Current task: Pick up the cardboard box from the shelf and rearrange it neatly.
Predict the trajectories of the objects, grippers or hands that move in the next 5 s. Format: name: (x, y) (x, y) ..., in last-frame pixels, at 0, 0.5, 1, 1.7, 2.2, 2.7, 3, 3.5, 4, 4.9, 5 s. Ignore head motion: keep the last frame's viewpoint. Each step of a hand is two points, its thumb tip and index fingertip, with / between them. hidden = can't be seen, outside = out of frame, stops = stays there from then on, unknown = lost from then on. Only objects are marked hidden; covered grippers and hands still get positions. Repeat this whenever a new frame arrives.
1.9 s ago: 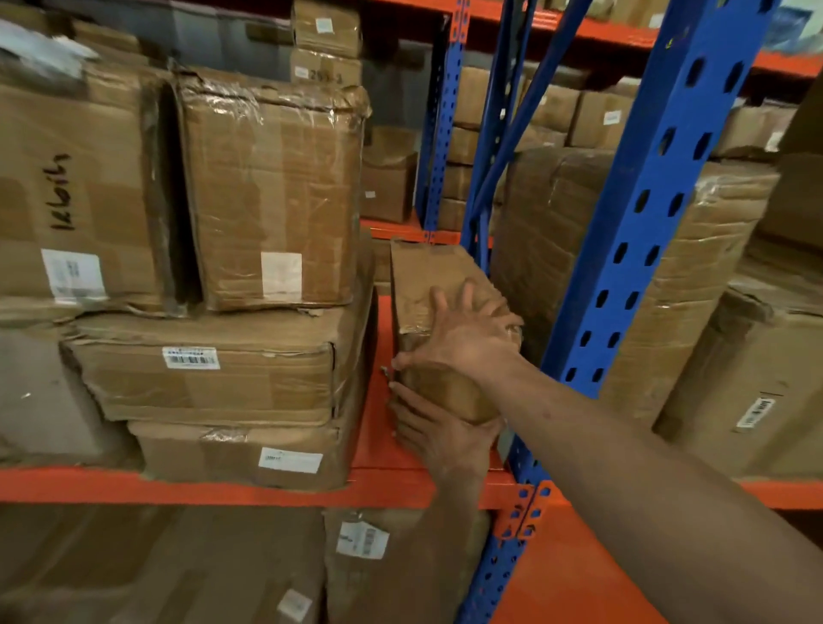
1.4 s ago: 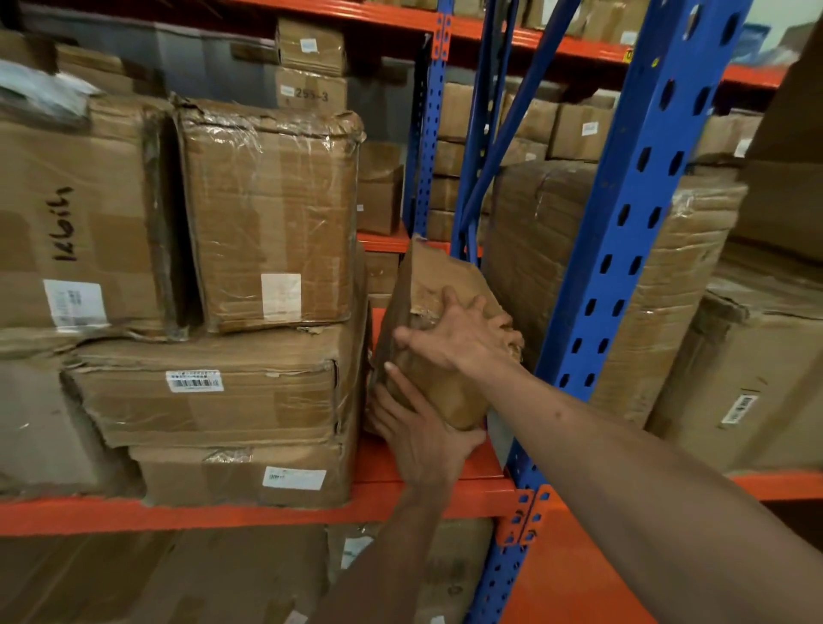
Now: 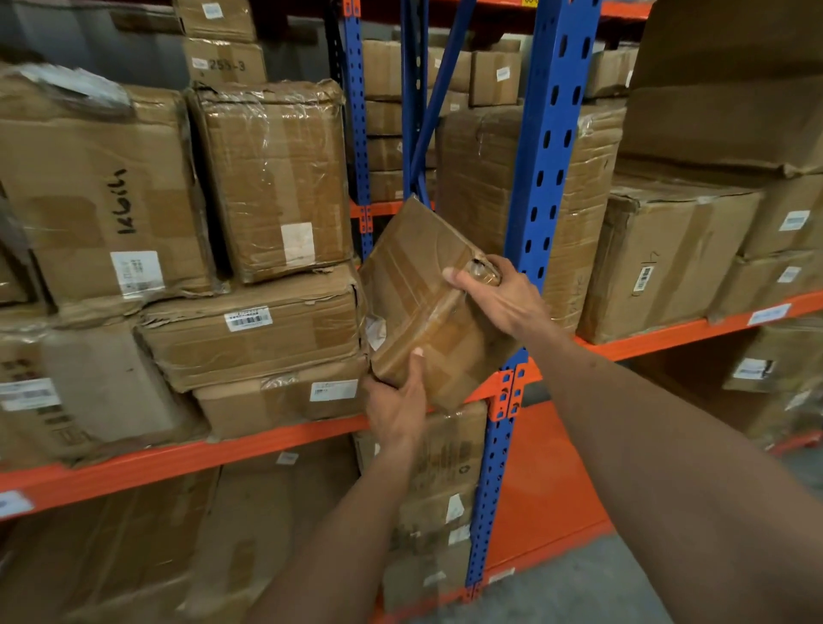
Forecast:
brown box with torn white label: (431, 309) (441, 307) (450, 319) (428, 302) (430, 297) (436, 304) (436, 326) stops
glossy taped box with blank label: (276, 180) (276, 180) (276, 180) (276, 180) (276, 180) (276, 180) (276, 180) (287, 176) (283, 170) (395, 202) (407, 207)
left hand: (417, 348)/(383, 367) (399, 331)/(424, 343) (407, 319)/(397, 352) (428, 344)/(405, 292) (424, 348)/(402, 287) (419, 349)/(407, 293) (355, 210)/(319, 170) (358, 219)/(215, 207) (362, 225)/(230, 180) (381, 289)/(390, 164) (387, 292)/(407, 168)
right hand: (447, 263)/(486, 257) (461, 264)/(488, 252) (506, 320)/(524, 339) (446, 331)/(452, 287) (462, 339)/(442, 280) (467, 334)/(443, 286) (401, 199)/(378, 100) (326, 173)/(195, 123) (328, 168)/(217, 97) (443, 160)/(449, 181) (462, 165)/(471, 188)

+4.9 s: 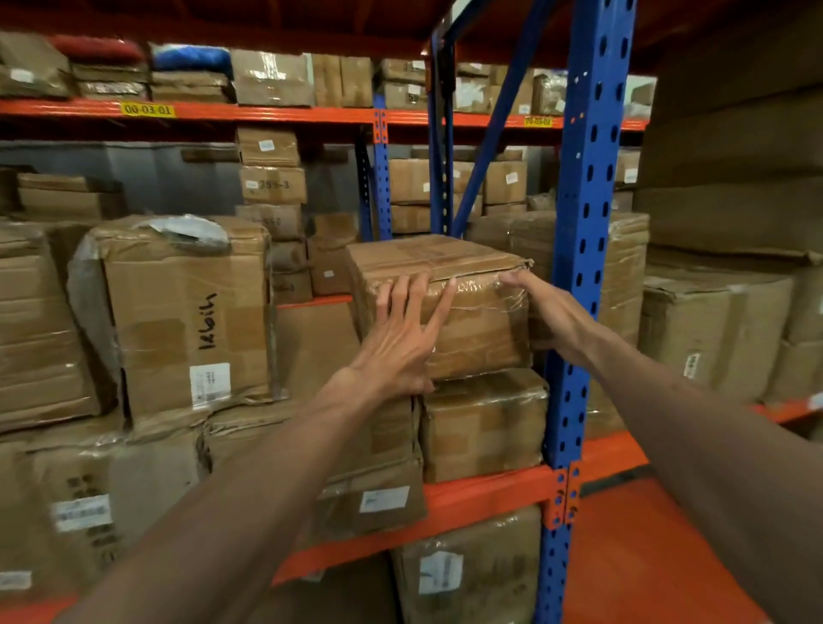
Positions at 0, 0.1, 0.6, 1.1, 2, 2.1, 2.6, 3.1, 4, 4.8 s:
glossy taped box with blank label: (450, 309) (462, 313) (478, 340) (476, 337) (509, 337) (483, 350) stops
box marked 'lebih': (190, 322) (190, 322) (190, 322) (190, 322) (190, 322) (190, 322) (190, 322) (219, 311) (348, 329) (352, 330)
left hand: (436, 391)/(447, 277) (442, 393)/(463, 279) (464, 409)/(481, 310) (467, 393)/(451, 295) (389, 352)/(315, 289) (338, 345)/(225, 303) (287, 354)/(97, 366) (275, 373)/(118, 332) (306, 410)/(323, 289) (317, 404)/(314, 289)
right hand: (497, 273)/(496, 286) (515, 277)/(517, 291) (543, 373)/(507, 295) (532, 355)/(505, 287) (469, 326)/(456, 267) (428, 320)/(403, 253) (236, 264)/(79, 265) (244, 281)/(115, 257) (383, 397)/(381, 274) (378, 377)/(373, 274)

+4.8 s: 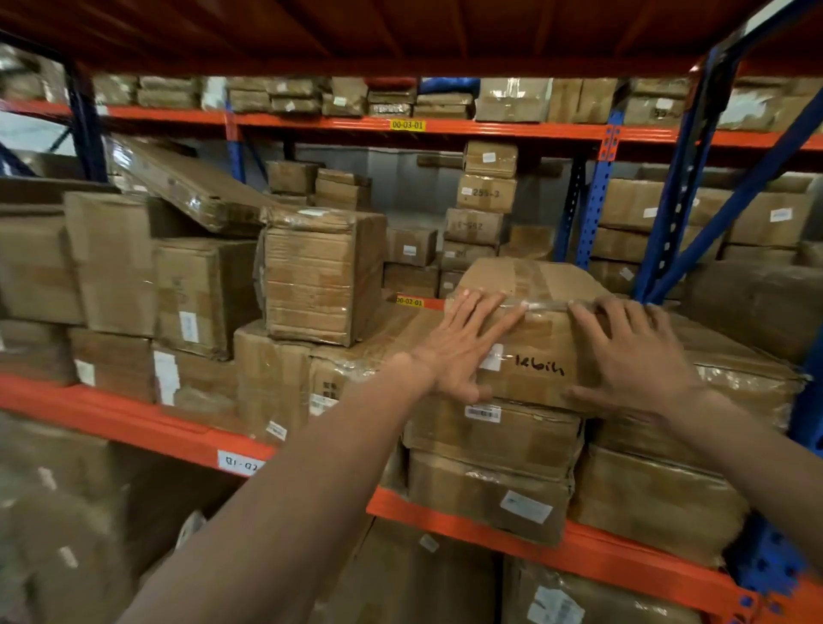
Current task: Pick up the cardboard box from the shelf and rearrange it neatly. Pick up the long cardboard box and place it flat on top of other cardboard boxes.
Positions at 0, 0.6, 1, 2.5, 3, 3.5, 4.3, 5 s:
creased box wrapped in tape: (321, 277) (321, 277) (307, 273) (390, 311) (368, 306) (376, 303) stops
long flat cardboard box: (193, 187) (193, 187) (193, 187) (193, 187) (193, 187) (193, 187) (233, 192) (422, 205)
left hand: (493, 393)/(519, 298) (358, 319)/(256, 286) (347, 325)/(263, 278) (343, 366)/(372, 273) (312, 310)/(312, 227) (247, 219)/(203, 171) (153, 161)/(158, 154) (367, 179)/(365, 173)
right hand: (554, 390)/(575, 297) (362, 286)/(284, 235) (339, 260)/(252, 241) (390, 375)/(397, 271) (334, 312)/(386, 249) (256, 242)/(293, 220) (213, 188)/(237, 184) (428, 205)/(451, 196)

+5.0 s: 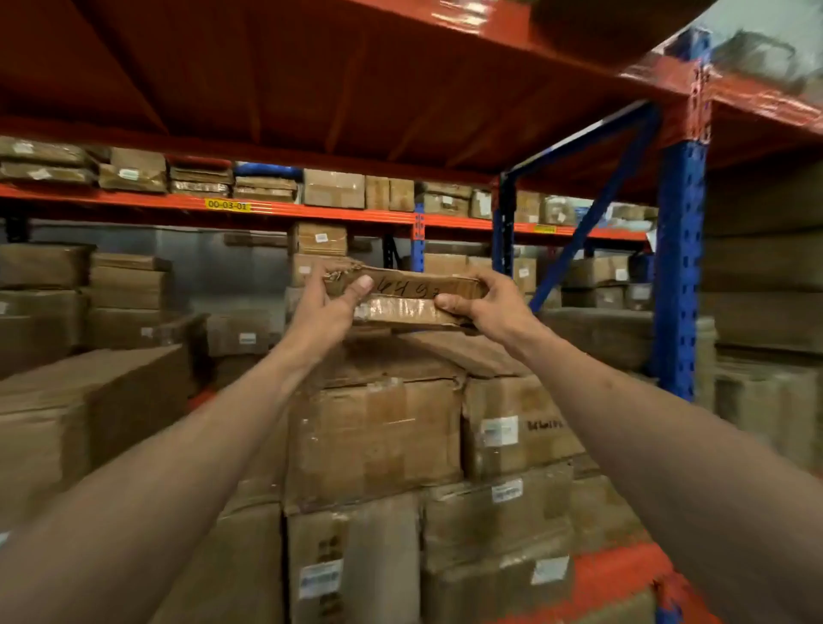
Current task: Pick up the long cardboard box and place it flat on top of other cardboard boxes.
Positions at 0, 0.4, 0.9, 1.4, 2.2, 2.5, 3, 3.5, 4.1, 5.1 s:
long flat cardboard box: (405, 299) (530, 335) (545, 339) (545, 345) (557, 345) (546, 342) (474, 337) (378, 354) stops
box marked '5472': (84, 431) (84, 431) (84, 431) (84, 431) (84, 431) (84, 431) (84, 431) (84, 431) (31, 478) (159, 418)
left hand: (370, 279)/(357, 271) (512, 328)/(488, 315) (525, 342)/(483, 319) (506, 348)/(479, 329) (500, 352)/(478, 329) (495, 360)/(480, 323) (399, 367)/(386, 341) (97, 384)/(59, 365) (96, 499)/outside (121, 510)/(132, 368)
right hand: (434, 299)/(451, 288) (558, 340)/(564, 326) (561, 341)/(562, 319) (553, 345)/(560, 322) (554, 348)/(565, 323) (554, 348)/(570, 321) (488, 328)/(500, 275) (190, 360)/(210, 315) (0, 436)/(9, 369) (195, 413)/(242, 342)

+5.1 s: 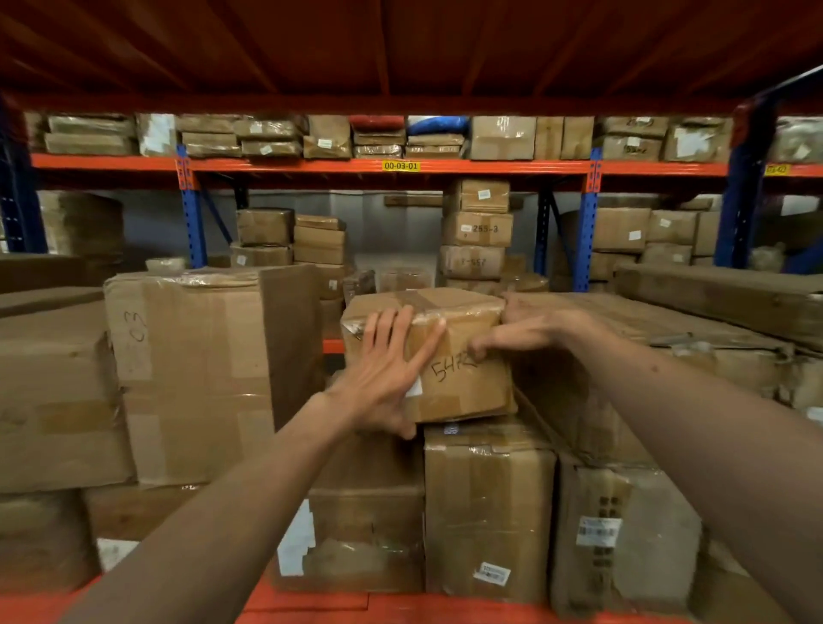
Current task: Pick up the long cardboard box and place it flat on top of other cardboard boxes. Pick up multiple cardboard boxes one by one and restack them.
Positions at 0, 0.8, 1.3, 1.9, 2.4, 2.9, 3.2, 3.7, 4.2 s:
box marked '5472': (431, 358) (475, 376) (486, 377) (485, 378) (494, 375) (496, 380) (449, 362) stops
box marked '3503': (206, 373) (206, 373) (206, 373) (206, 373) (206, 373) (206, 373) (206, 373) (222, 370) (231, 360)
left hand: (425, 431)/(437, 312) (428, 328)/(441, 337) (432, 323)/(445, 328) (430, 321)/(409, 326) (411, 319)/(420, 332) (334, 326)/(261, 312) (297, 354)/(174, 330) (289, 385)/(160, 362) (298, 395)/(177, 347)
right hand: (476, 357)/(495, 295) (496, 347)/(523, 340) (493, 343)/(548, 317) (557, 414)/(506, 316) (532, 394)/(503, 319) (429, 326)/(431, 274) (303, 299)/(304, 235) (204, 345)/(168, 263) (227, 332)/(217, 254)

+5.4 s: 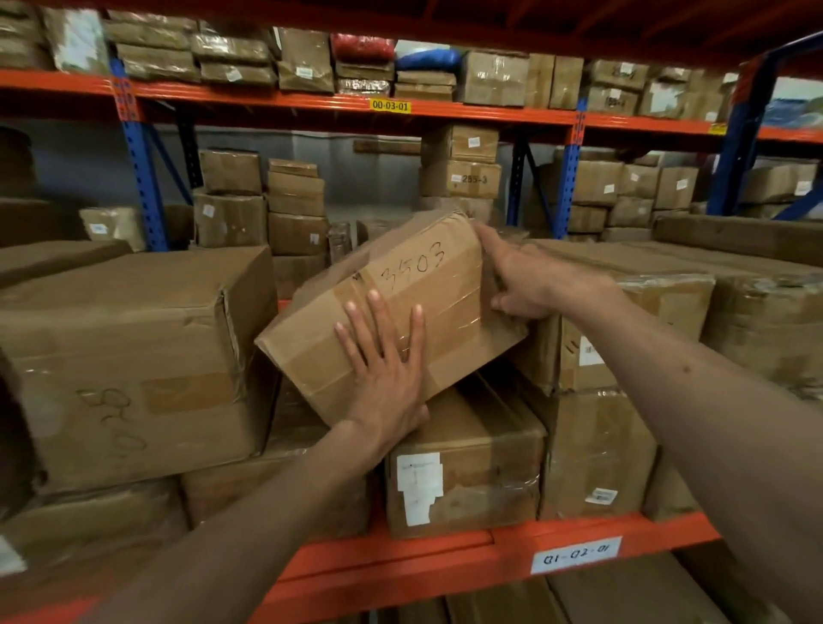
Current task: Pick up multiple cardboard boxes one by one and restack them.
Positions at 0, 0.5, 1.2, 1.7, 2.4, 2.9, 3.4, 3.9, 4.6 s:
box marked '3503': (399, 322) (401, 358) (421, 359) (421, 356) (436, 355) (445, 353) stops
box marked '1028': (141, 367) (141, 367) (141, 367) (141, 367) (141, 367) (133, 372) (181, 360) (168, 340) (193, 374)
left hand: (436, 405)/(409, 302) (360, 352)/(285, 298) (384, 362)/(339, 308) (385, 366)/(338, 309) (220, 337)/(129, 276) (141, 468)/(34, 430) (146, 385)/(55, 403) (116, 358)/(62, 341) (128, 399)/(109, 292)
right hand: (492, 306)/(469, 215) (497, 393)/(502, 358) (503, 357)/(485, 284) (507, 355)/(489, 285) (453, 360)/(442, 278) (188, 388)/(147, 262) (205, 329)/(257, 291) (223, 317)/(272, 293) (213, 303)/(289, 228)

